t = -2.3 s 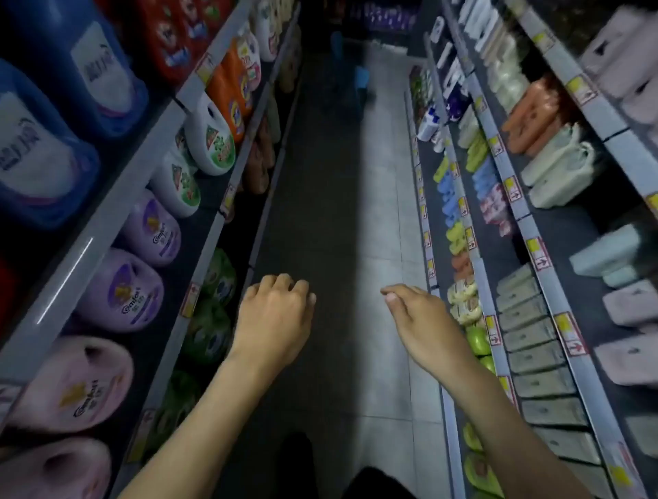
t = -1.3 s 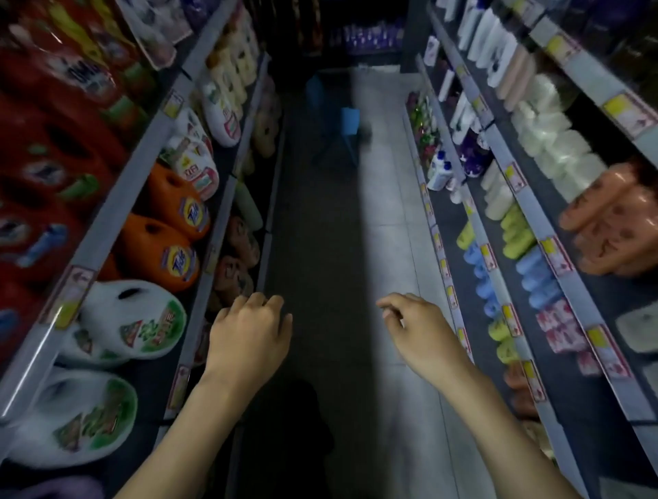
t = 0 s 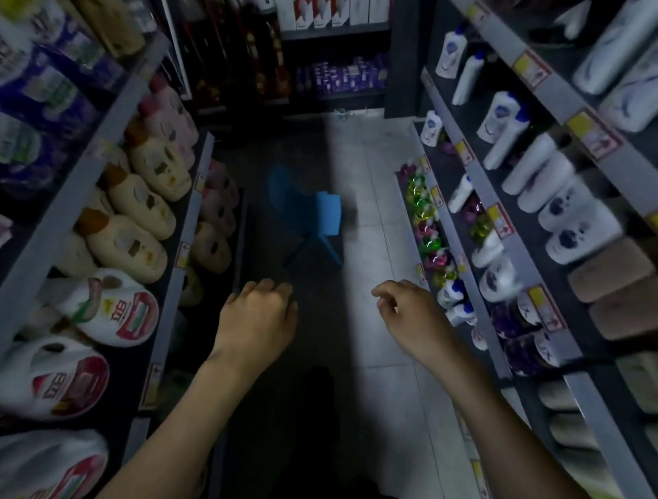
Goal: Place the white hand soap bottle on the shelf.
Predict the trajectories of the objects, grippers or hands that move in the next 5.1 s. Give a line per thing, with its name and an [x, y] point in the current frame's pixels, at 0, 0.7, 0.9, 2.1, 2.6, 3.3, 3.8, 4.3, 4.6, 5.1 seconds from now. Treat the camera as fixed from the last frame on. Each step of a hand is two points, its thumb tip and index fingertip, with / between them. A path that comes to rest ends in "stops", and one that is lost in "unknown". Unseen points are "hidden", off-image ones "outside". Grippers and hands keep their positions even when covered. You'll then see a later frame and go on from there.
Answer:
left hand: [295, 302]/[289, 291] [351, 126]/[347, 128] [365, 97]/[363, 101] [379, 10]/[376, 14] [399, 26]/[402, 30] [390, 126]/[392, 128] [399, 166]/[404, 166] [396, 127]/[402, 125] [412, 135]/[415, 134] [414, 76]/[417, 76]
right hand: [383, 299]/[372, 295] [408, 131]/[400, 132] [415, 100]/[408, 101] [400, 29]/[398, 30] [410, 33]/[411, 38] [403, 130]/[405, 132] [401, 167]/[404, 169] [401, 142]/[404, 144] [414, 142]/[414, 144] [415, 93]/[416, 91]

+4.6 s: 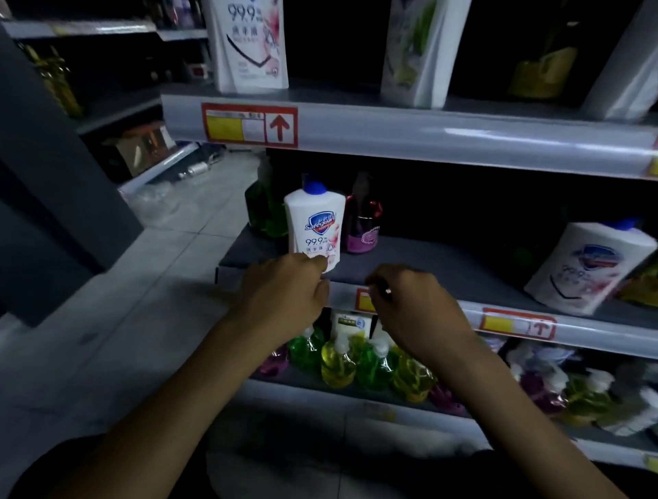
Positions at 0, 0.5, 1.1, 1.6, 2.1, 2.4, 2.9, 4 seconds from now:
white pump soap bottle with pink flower label: [250, 41] [250, 41] [252, 26] [252, 22] [250, 8] stops
white pump soap bottle with green aloe label: [424, 49] [424, 49] [424, 49] [424, 49] [424, 49] [446, 10] [412, 37] [248, 37]
left hand: [330, 278]/[322, 269] [212, 83]/[221, 81] [222, 67]/[219, 55] [209, 60]/[219, 53] outside [367, 3]/outside [384, 36]/outside [226, 52]/outside
right hand: [372, 285]/[367, 287] [310, 135]/[292, 128] [264, 100]/[258, 71] [248, 79]/[276, 74] outside outside [405, 68]/[435, 31] [220, 96]/[255, 17]

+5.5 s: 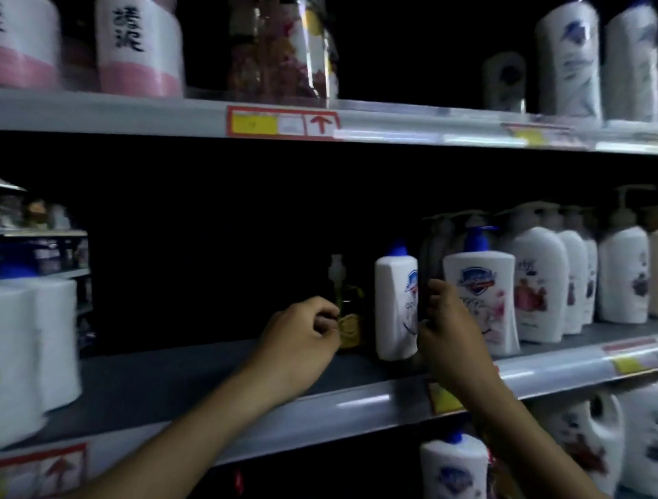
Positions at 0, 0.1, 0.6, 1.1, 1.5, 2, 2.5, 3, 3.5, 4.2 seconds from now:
white pump soap bottle with green aloe label: [18, 362] [18, 362] [18, 362] [18, 362] [8, 356] [16, 355] outside stops
white pump soap bottle with pink flower label: [396, 306] [396, 306] [360, 313] [238, 311] [157, 332] [135, 329] [124, 332] [124, 332] [124, 332] hidden
white pump soap bottle with pink flower label: [483, 301] [483, 301] [483, 301] [483, 301] [483, 301] [483, 301] [483, 301] [479, 296] [367, 300] [98, 343]
left hand: [335, 322]/[342, 303] [369, 319]/[367, 296] [345, 326]/[341, 317] [183, 320]/[195, 306] outside outside [283, 331]/[296, 308] [476, 333]/[453, 302] [341, 324]/[330, 294] [44, 416]/[6, 332]
right hand: [424, 328]/[419, 287] [421, 327]/[415, 293] [375, 353]/[376, 320] [218, 377]/[241, 311] [144, 385]/[169, 335] [114, 389]/[139, 341] [411, 327]/[417, 296] [486, 328]/[489, 312] [363, 356]/[368, 318] [101, 393]/[117, 344]

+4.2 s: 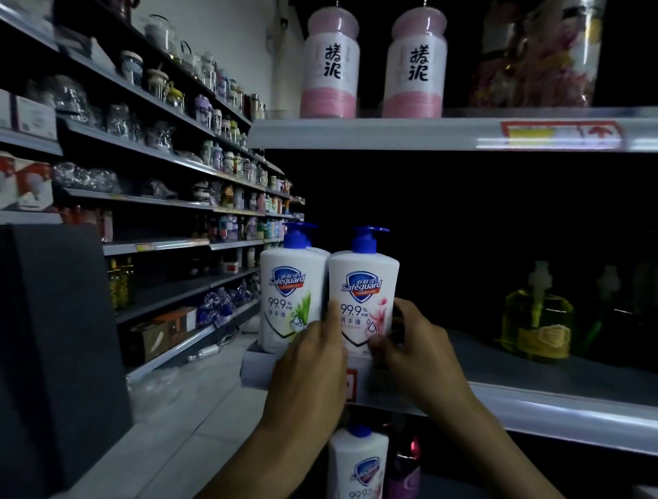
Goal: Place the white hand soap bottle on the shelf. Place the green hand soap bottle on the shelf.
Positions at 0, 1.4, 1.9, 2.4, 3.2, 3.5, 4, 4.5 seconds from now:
white pump soap bottle with pink flower label: [358, 466] [366, 479] outside [519, 309] [423, 305] [418, 306] [423, 300] hidden
yellow pump soap bottle: hidden hidden [348, 446] [348, 446] [348, 446] [348, 446] [348, 446] [364, 459]
left hand: [346, 343]/[332, 283] outside/[354, 481] outside/[386, 497] [490, 333]/[477, 287] [308, 329]/[280, 271] [299, 337]/[278, 284] [318, 460]/[323, 439] [359, 453]/[347, 451]
right hand: [371, 338]/[377, 306] outside/[381, 481] outside/[421, 485] [503, 356]/[513, 322] [435, 323]/[448, 293] [434, 324]/[443, 298] [405, 470]/[402, 455] [396, 469]/[407, 454]

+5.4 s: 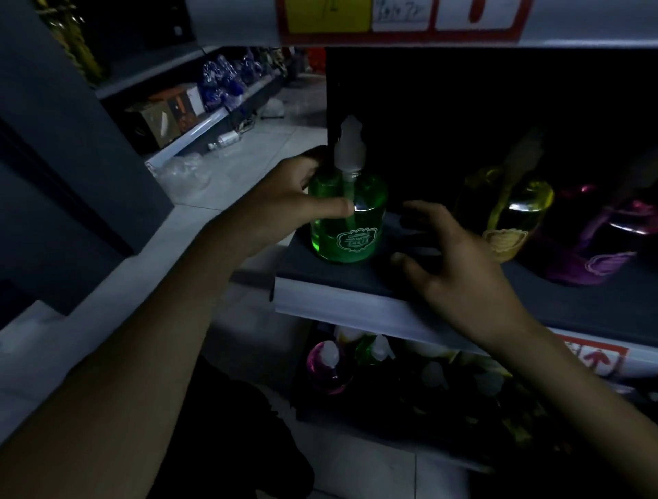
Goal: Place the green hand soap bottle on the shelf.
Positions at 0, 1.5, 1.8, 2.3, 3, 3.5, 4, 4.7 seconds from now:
green pump soap bottle: [347, 214] [316, 227] stops
green pump soap bottle: [374, 355] [374, 355] [374, 355] [378, 372] [403, 469] [496, 259] [426, 243] [438, 251]
left hand: [354, 208]/[358, 171] [495, 297]/[499, 304] [387, 395]/[394, 387] [385, 353]/[384, 340] [465, 409]/[447, 407] [482, 315]/[461, 219] [388, 271]/[397, 202] [436, 310]/[414, 203]
right hand: [392, 255]/[400, 202] [647, 315]/[626, 309] [486, 452]/[467, 423] [418, 402]/[412, 404] outside/[400, 390] [518, 281]/[537, 211] [434, 288]/[467, 190] [464, 301]/[473, 211]

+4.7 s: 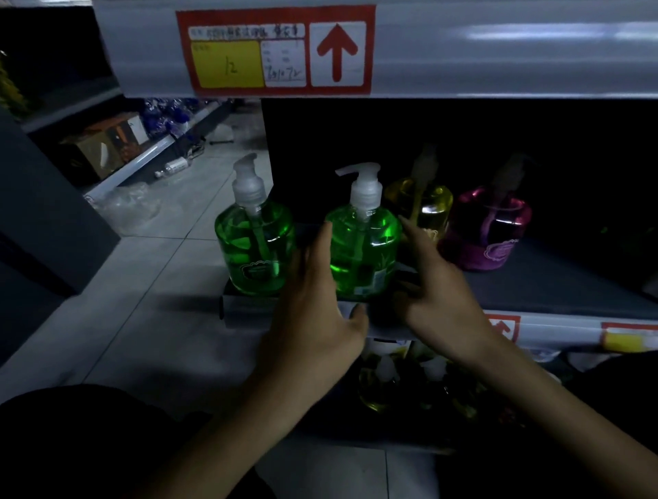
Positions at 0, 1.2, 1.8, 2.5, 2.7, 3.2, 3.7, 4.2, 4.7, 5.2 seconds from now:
green pump soap bottle: [363, 252] [309, 204] [284, 187] [276, 191] stops
green pump soap bottle: [434, 386] [434, 386] [434, 386] [434, 386] [434, 386] [435, 396] [437, 451] [400, 257] [358, 244] [349, 238]
left hand: [366, 303]/[334, 213] [272, 256]/[253, 197] [275, 254]/[258, 195] [366, 390]/[364, 392] [362, 406]/[364, 407] [424, 423]/[419, 377] outside/[427, 449] [421, 323]/[415, 281] [357, 281]/[333, 229] [287, 239]/[240, 201]
right hand: [390, 292]/[386, 215] [311, 255]/[303, 230] [291, 232]/[293, 215] [405, 396]/[393, 386] [419, 431]/[422, 417] [421, 386]/[434, 360] [437, 417]/[457, 401] [442, 264]/[439, 222] [368, 273]/[365, 226] [342, 265]/[367, 196]

